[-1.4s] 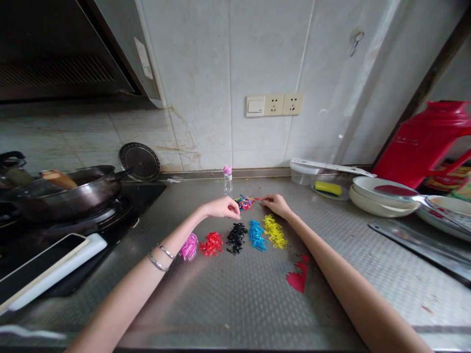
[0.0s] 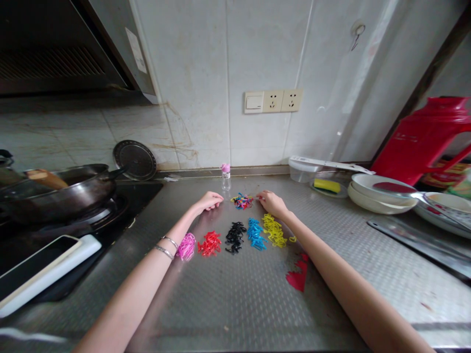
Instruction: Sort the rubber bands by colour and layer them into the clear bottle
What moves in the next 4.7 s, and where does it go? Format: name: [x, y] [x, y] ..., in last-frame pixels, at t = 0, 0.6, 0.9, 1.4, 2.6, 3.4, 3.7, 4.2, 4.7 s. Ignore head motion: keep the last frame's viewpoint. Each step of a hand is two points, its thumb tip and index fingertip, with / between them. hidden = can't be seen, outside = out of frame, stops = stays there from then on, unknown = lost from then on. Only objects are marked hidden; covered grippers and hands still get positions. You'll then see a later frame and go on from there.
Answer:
red rubber band: [255, 198] [231, 205] [210, 229] hidden hidden hidden hidden hidden hidden
yellow rubber band: hidden hidden hidden hidden hidden [244, 197] [247, 198] [271, 215] hidden
left hand: [223, 201]/[224, 201] [222, 202]/[223, 203] [222, 202]/[224, 202] [225, 199]/[227, 198] [238, 198]/[238, 199] [243, 197]/[244, 198] [246, 200]/[246, 201] [269, 215]/[270, 213] [237, 215]/[238, 215]
right hand: [261, 199]/[257, 198] [234, 208]/[230, 208] [219, 231]/[210, 231] [248, 197]/[243, 197] [263, 200]/[259, 199] [245, 197]/[248, 206] [253, 192]/[255, 202] [259, 191]/[259, 198] [256, 198]/[256, 202]

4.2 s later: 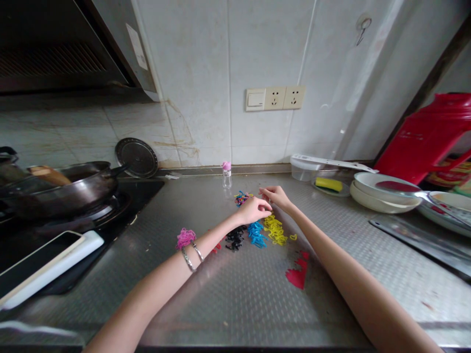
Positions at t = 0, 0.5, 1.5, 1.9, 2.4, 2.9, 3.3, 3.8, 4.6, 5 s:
red rubber band: hidden hidden hidden [252, 200] [248, 197] [241, 199] [207, 224] [214, 231] hidden hidden
left hand: [269, 213]/[270, 211] [238, 213]/[238, 213] [236, 210]/[236, 212] [230, 207]/[229, 210] [235, 199]/[236, 197] [235, 206]/[239, 203] [232, 202]/[233, 202] [232, 201]/[233, 201] [228, 200]/[229, 201] [225, 200]/[226, 203]
right hand: [260, 189]/[260, 196] [256, 196]/[256, 201] [252, 204]/[251, 203] [254, 202]/[252, 202] [250, 198]/[249, 197] [240, 202]/[239, 199] [213, 227]/[209, 223] [224, 236]/[213, 233] [219, 227]/[207, 226] [206, 245]/[199, 242]

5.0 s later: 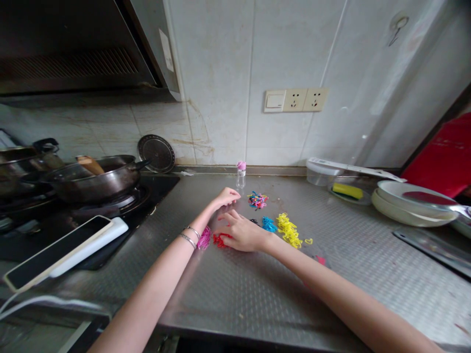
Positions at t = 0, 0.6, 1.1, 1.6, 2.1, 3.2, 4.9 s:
left hand: [239, 198]/[239, 201] [239, 199]/[240, 201] [239, 200]/[240, 202] [240, 200]/[240, 203] [240, 202]/[241, 202] [236, 195]/[237, 196] [264, 207]/[266, 210]
right hand: [223, 240]/[215, 236] [220, 245]/[214, 237] [221, 241]/[219, 236] [250, 206]/[246, 206] [270, 206]/[262, 203] [257, 202]/[253, 201] [290, 201]/[285, 199]

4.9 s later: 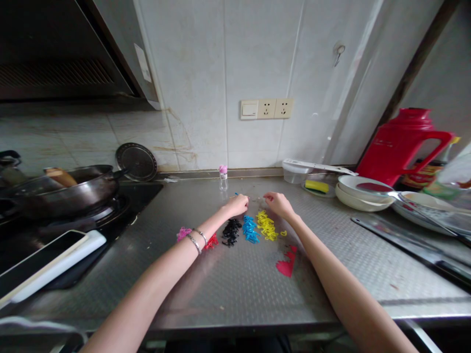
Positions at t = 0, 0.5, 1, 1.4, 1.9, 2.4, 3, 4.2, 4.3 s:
pink rubber band: [247, 206] [211, 203] [188, 222] hidden hidden hidden hidden hidden hidden
left hand: [245, 207]/[248, 210] [210, 203]/[210, 204] [188, 221]/[190, 222] [200, 195]/[200, 200] [199, 196]/[200, 202] [200, 196]/[199, 203] [199, 197]/[199, 203] [220, 200]/[219, 202] [225, 203]/[225, 204]
right hand: [268, 200]/[264, 198] [267, 201]/[264, 200] [266, 202]/[263, 201] [265, 203]/[261, 201] [254, 205]/[248, 203] [245, 205]/[240, 206] [245, 203]/[244, 204] [259, 193]/[256, 193] [261, 194]/[258, 194]

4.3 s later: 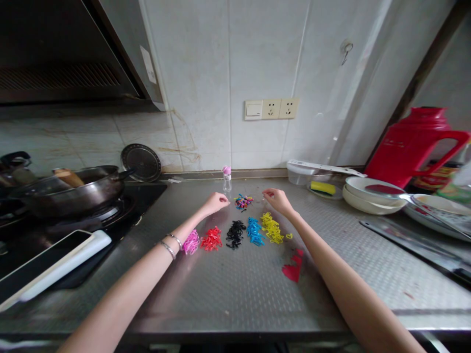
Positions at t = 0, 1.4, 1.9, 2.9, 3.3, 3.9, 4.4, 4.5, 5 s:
blue rubber band: hidden hidden hidden [237, 204] [239, 205] [249, 214] hidden hidden hidden
left hand: [229, 204]/[228, 205] [243, 210]/[244, 212] [226, 204]/[226, 205] [236, 208]/[238, 207] [237, 208]/[239, 209] [250, 215]/[249, 216] [229, 199]/[229, 201] stops
right hand: [265, 195]/[262, 195] [251, 208]/[245, 207] [249, 210]/[242, 210] [257, 202]/[253, 202] [260, 202]/[255, 201] [262, 203]/[258, 203] [260, 204]/[256, 203] [258, 205]/[253, 203] [256, 206]/[249, 206]

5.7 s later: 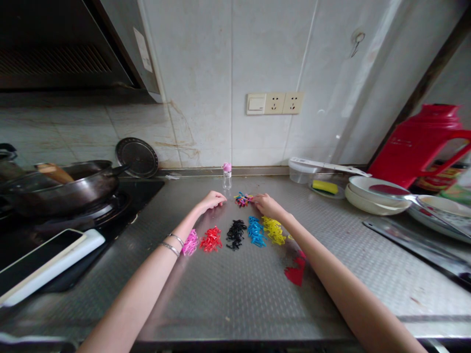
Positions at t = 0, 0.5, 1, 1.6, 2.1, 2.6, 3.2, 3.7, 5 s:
pink rubber band: hidden hidden hidden hidden [247, 199] [241, 201] [242, 202] [214, 208] hidden
yellow rubber band: hidden hidden hidden hidden hidden [243, 201] [245, 201] [247, 202] [264, 219]
left hand: [227, 200]/[226, 202] [227, 200]/[227, 203] [227, 200]/[227, 203] [226, 201]/[227, 202] [231, 198]/[232, 200] [242, 204]/[244, 200] [244, 205]/[244, 206] [214, 209]/[215, 210] [207, 199]/[206, 201]

